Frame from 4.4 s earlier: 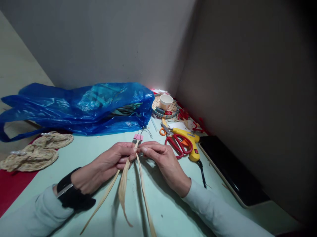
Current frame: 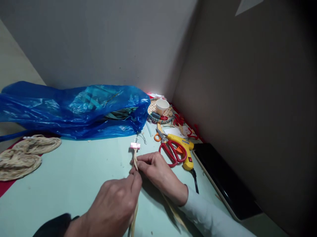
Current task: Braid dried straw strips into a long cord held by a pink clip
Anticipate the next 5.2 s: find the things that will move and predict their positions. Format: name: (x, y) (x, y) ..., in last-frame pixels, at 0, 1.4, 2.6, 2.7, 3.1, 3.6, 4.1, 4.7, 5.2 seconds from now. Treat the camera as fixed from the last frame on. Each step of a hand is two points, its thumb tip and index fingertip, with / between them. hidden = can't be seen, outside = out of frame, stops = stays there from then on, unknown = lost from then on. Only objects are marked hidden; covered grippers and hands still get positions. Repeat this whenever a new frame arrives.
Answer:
straw braid with pink clip: (136, 166) (135, 166) (133, 168) (134, 168) (135, 167) (136, 164) (133, 169) (129, 169) (131, 172)
left hand: (128, 188)/(140, 185) (138, 160)/(132, 166) (138, 165)/(128, 178) (136, 166)/(126, 182) (132, 192)/(137, 201) (138, 161)/(136, 169) (134, 164)/(124, 175) (135, 162)/(125, 177) (136, 171)/(127, 181)
right hand: (137, 164)/(136, 177) (142, 165)/(146, 174) (135, 163)/(142, 175) (136, 164)/(140, 177) (136, 166)/(132, 179) (133, 165)/(133, 179) (141, 168)/(143, 182) (124, 189)/(126, 188) (134, 166)/(135, 175)

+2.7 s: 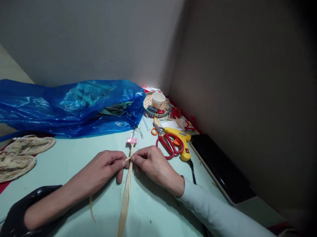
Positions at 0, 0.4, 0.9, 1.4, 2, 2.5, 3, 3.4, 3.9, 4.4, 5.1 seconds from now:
straw braid with pink clip: (130, 163) (132, 162) (132, 158) (130, 163) (125, 163) (128, 166) (130, 165) (129, 162) (127, 163) (123, 164) (112, 165)
left hand: (132, 160)/(122, 176) (130, 185)/(135, 194) (134, 155)/(132, 163) (131, 159)/(121, 170) (131, 156)/(122, 171) (133, 165)/(124, 175) (132, 188)/(137, 188) (128, 170)/(121, 186) (136, 161)/(130, 172) (131, 161)/(127, 176) (117, 167)/(107, 168)
right hand: (133, 159)/(137, 170) (132, 160)/(129, 173) (129, 159)/(130, 173) (137, 161)/(140, 175) (120, 183)/(123, 182) (130, 160)/(132, 169) (135, 165)/(133, 173) (132, 165)/(131, 171) (135, 163)/(134, 174) (113, 201)/(117, 207) (107, 235)/(106, 189)

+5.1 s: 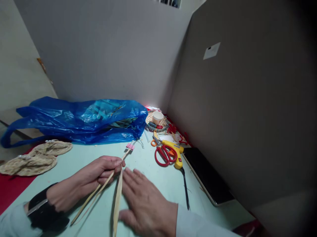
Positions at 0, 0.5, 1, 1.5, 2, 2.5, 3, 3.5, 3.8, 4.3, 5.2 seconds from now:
straw braid with pink clip: (121, 165) (122, 169) (127, 169) (126, 166) (127, 166) (127, 167) (128, 168) (130, 168) (130, 170) (132, 168) (133, 168)
left hand: (125, 166)/(118, 167) (132, 168)/(124, 174) (135, 165)/(129, 173) (132, 165)/(127, 174) (132, 165)/(128, 176) (132, 167)/(125, 179) (133, 168)/(127, 177) (135, 166)/(134, 160) (135, 168)/(134, 161) (127, 170)/(122, 186) (140, 168)/(134, 176)
right hand: (113, 224)/(114, 186) (129, 185)/(123, 180) (128, 167)/(125, 164) (131, 163)/(126, 167) (130, 162)/(133, 161) (133, 164)/(132, 167) (136, 176)/(137, 174) (131, 167)/(128, 168) (133, 169)/(132, 174) (133, 168)/(137, 175) (132, 171)/(134, 175)

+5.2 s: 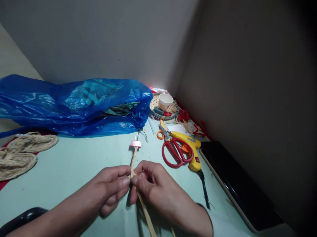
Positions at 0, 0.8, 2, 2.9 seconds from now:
left hand: (141, 178)/(134, 185) (135, 175)/(126, 190) (123, 213)/(131, 222) (139, 184)/(135, 196)
right hand: (130, 179)/(134, 187) (130, 211)/(122, 203) (130, 181)/(121, 195) (135, 183)/(140, 203)

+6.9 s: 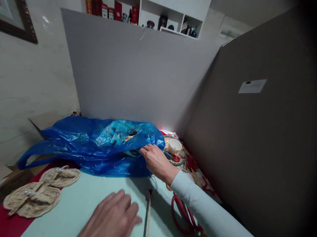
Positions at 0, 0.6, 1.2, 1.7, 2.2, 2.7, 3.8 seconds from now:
dried straw strip: hidden hidden (134, 146) (144, 142) (163, 163) (163, 179) (162, 204)
left hand: (130, 216)/(134, 219) (126, 137)/(126, 132) (121, 145)/(128, 139) (120, 145)/(127, 143) (132, 151)/(136, 151) (148, 185)/(151, 179) (167, 202)/(162, 213)
right hand: (148, 157)/(142, 158) (142, 144)/(141, 145) (141, 149)/(142, 153) (159, 143)/(158, 151) (187, 168)/(187, 178) (192, 194)/(191, 213) (164, 196)/(167, 203)

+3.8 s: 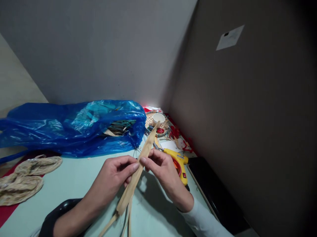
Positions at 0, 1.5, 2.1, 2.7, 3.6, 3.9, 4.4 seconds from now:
dried straw strip: (139, 166) (136, 174) (136, 172) (132, 153) (143, 207) (197, 151) (139, 189)
wide dried straw piece: hidden hidden hidden (175, 165) (180, 204) (221, 232) (200, 192)
left hand: (143, 163)/(141, 172) (140, 168)/(138, 173) (141, 167)/(137, 172) (119, 155)/(118, 160) (146, 203)/(143, 224) (144, 205)/(140, 217) (137, 195)/(135, 196)
right hand: (140, 159)/(144, 164) (134, 168)/(142, 171) (137, 170)/(142, 171) (173, 163)/(179, 179) (163, 188)/(159, 195) (191, 157)/(195, 176) (145, 197)/(150, 205)

